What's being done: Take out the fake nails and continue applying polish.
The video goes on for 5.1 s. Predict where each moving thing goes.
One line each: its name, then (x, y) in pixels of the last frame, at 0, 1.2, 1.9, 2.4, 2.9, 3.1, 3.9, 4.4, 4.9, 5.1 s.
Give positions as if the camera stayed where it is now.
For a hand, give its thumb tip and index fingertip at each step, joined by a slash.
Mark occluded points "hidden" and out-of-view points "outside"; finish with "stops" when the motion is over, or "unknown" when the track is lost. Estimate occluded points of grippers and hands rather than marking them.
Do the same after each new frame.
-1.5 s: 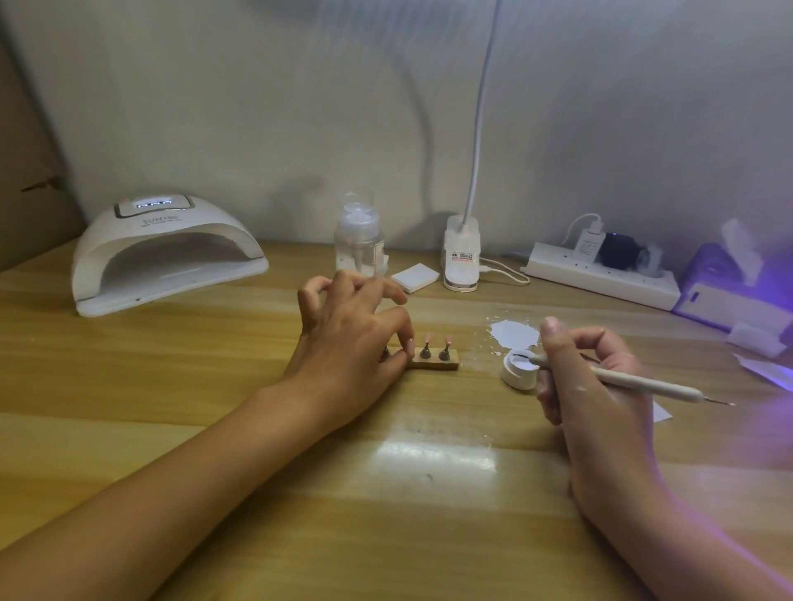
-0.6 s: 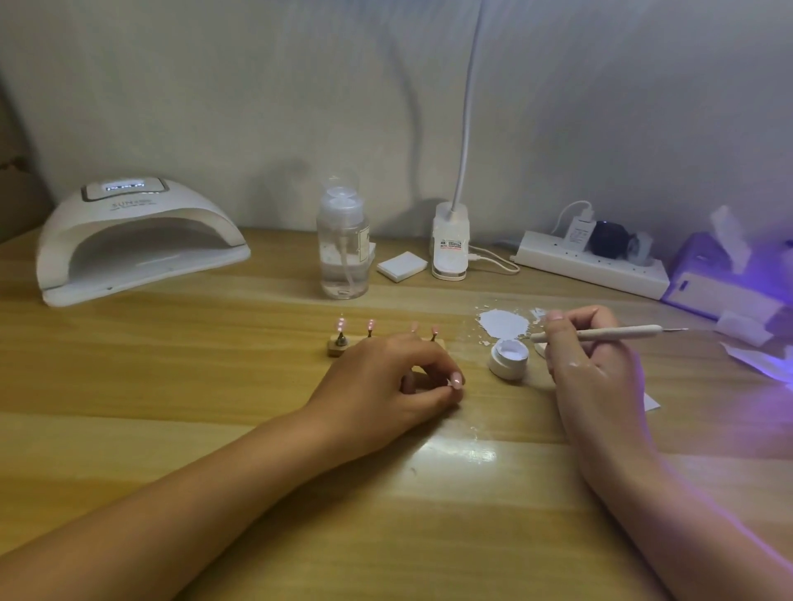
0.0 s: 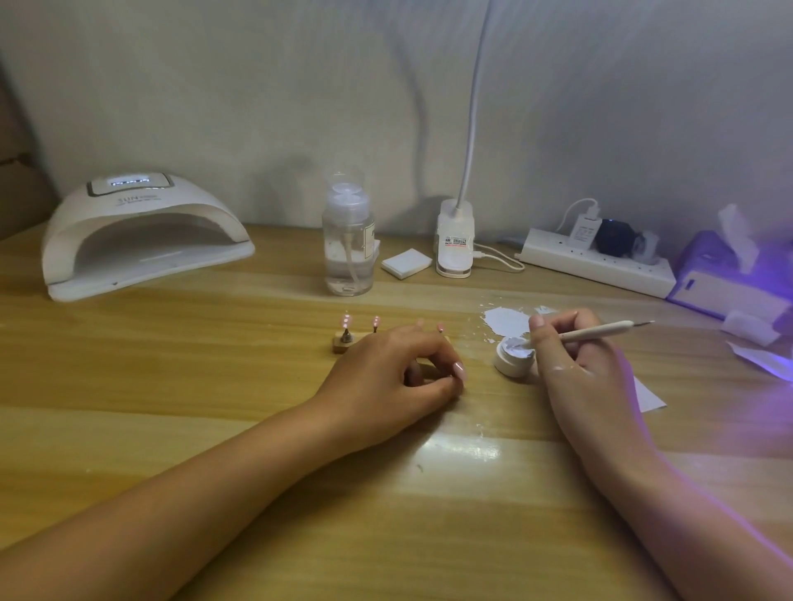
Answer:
white double-ended dotting tool: (585, 333) (572, 377) (569, 377) (567, 377) (580, 375) (574, 371) (567, 378) stops
right hand: (535, 312)/(538, 342) (488, 363)/(517, 376) (486, 365)/(515, 378) (489, 368)/(509, 375) (497, 319)/(517, 339) (495, 321)/(513, 341) (489, 362)/(515, 374) stops

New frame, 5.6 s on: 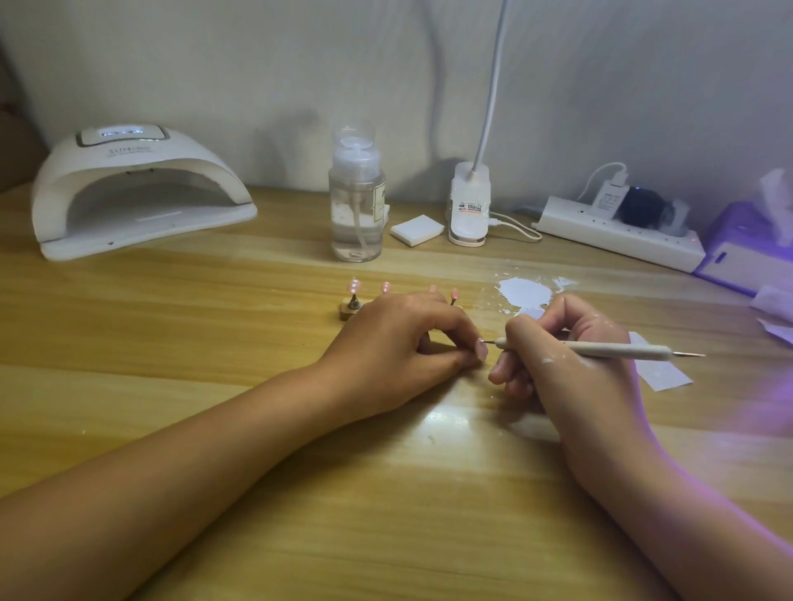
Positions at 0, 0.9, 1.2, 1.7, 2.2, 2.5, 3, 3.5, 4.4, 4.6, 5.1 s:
white double-ended dotting tool: (592, 349) (632, 350) (663, 300) (611, 303) (643, 304) (648, 330) (596, 350) (600, 353) (595, 352) stops
left hand: (483, 352)/(487, 352) (482, 348)/(487, 348) (474, 348)/(480, 348) (479, 350)/(483, 350) (472, 347)/(478, 345) (466, 349)/(486, 339) (479, 349)/(476, 346) stops
right hand: (507, 332)/(528, 344) (543, 287)/(575, 314) (606, 260)/(578, 295) (552, 283)/(561, 316) (589, 263)/(585, 289) (580, 269)/(607, 290) (518, 290)/(533, 316) (517, 329)/(544, 343) (507, 331)/(539, 352) stops

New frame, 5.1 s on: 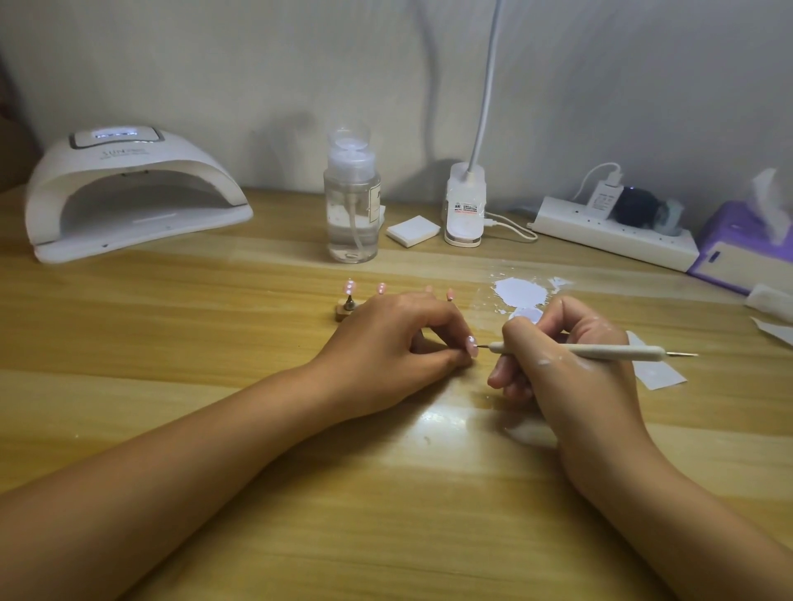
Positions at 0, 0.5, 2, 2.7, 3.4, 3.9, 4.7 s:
white double-ended dotting tool: (585, 351) (583, 352) (583, 350) (583, 350) (601, 349) (641, 294) (608, 298)
right hand: (504, 333)/(535, 347) (502, 334)/(532, 347) (504, 333)/(530, 348) (502, 334)/(523, 344) (520, 323)/(546, 338) (609, 257)/(568, 294) (572, 271)/(553, 308)

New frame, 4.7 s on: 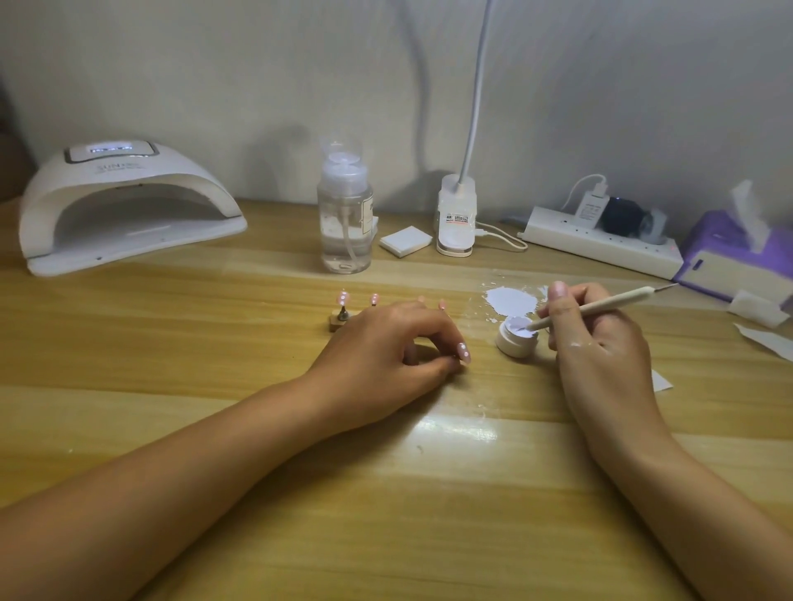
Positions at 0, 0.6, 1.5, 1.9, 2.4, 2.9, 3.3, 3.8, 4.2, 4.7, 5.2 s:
white double-ended dotting tool: (595, 307) (617, 335) (567, 356) (565, 357) (565, 357) (564, 357) (564, 356) (565, 356) (575, 356) (570, 356) (597, 357)
left hand: (462, 358)/(469, 356) (450, 348)/(457, 345) (454, 351)/(460, 349) (453, 350)/(460, 350) (454, 352)/(462, 351) (452, 349)/(462, 349) (453, 351)/(462, 351) (455, 352)/(463, 349) (457, 354)/(463, 352) stops
right hand: (560, 281)/(543, 316) (505, 297)/(537, 333) (493, 346)/(519, 357) (492, 346)/(513, 359) (489, 348)/(509, 359) (489, 347)/(507, 358) (486, 343)/(508, 357) (493, 348)/(508, 360) (495, 336)/(519, 359) (492, 334)/(515, 355) (519, 318)/(542, 344)

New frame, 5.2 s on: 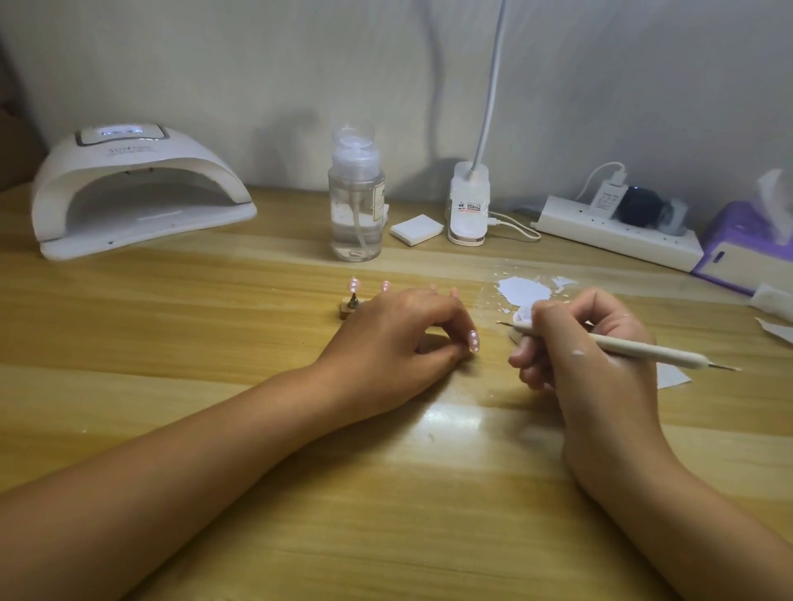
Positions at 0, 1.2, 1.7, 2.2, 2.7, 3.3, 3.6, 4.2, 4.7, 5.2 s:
white double-ended dotting tool: (616, 346) (622, 340) (621, 342) (619, 342) (660, 290) (620, 303) (611, 304) (610, 303) (632, 306) (625, 337)
pink fake nail on metal peg: (472, 341) (413, 281) (407, 292) hidden hidden (408, 290) stops
pink fake nail on metal peg: (434, 288) (434, 288) (434, 288) (432, 289) (512, 333) (505, 344) (502, 340) (504, 343) (535, 343) (527, 340)
left hand: (470, 342)/(475, 344) (421, 286)/(416, 287) (416, 294)/(409, 294) (440, 291)/(432, 290) (493, 340)/(499, 338) (490, 360)/(499, 356) (486, 358)/(497, 350) (484, 356)/(491, 353) (510, 355)/(514, 349) (505, 352)/(510, 344)
right hand: (534, 305)/(559, 332) (553, 286)/(566, 322) (549, 288)/(561, 321) (551, 286)/(555, 318) (604, 244)/(588, 267) (573, 270)/(580, 306) (558, 277)/(571, 309) (561, 275)/(572, 306) (581, 261)/(585, 278) (541, 311)/(568, 328)

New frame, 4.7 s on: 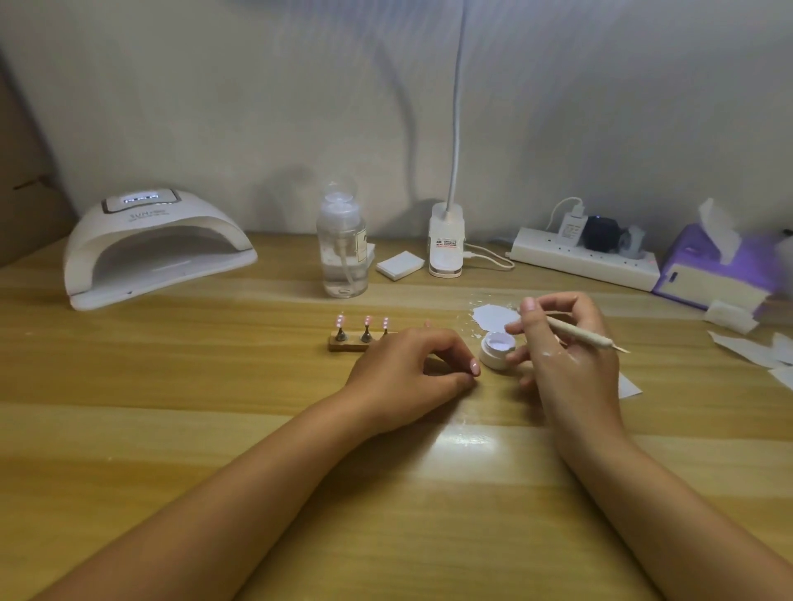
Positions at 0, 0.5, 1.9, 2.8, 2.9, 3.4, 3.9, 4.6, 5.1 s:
white double-ended dotting tool: (572, 331) (567, 357) (567, 356) (562, 315) (561, 315) (576, 325) (567, 360) (563, 357) (559, 357)
right hand: (529, 294)/(532, 308) (499, 338)/(519, 352) (499, 340)/(518, 362) (513, 309)/(513, 330) (510, 312)/(511, 332) (528, 294)/(527, 305) (499, 334)/(520, 344) (495, 339)/(522, 357) (492, 341)/(514, 359)

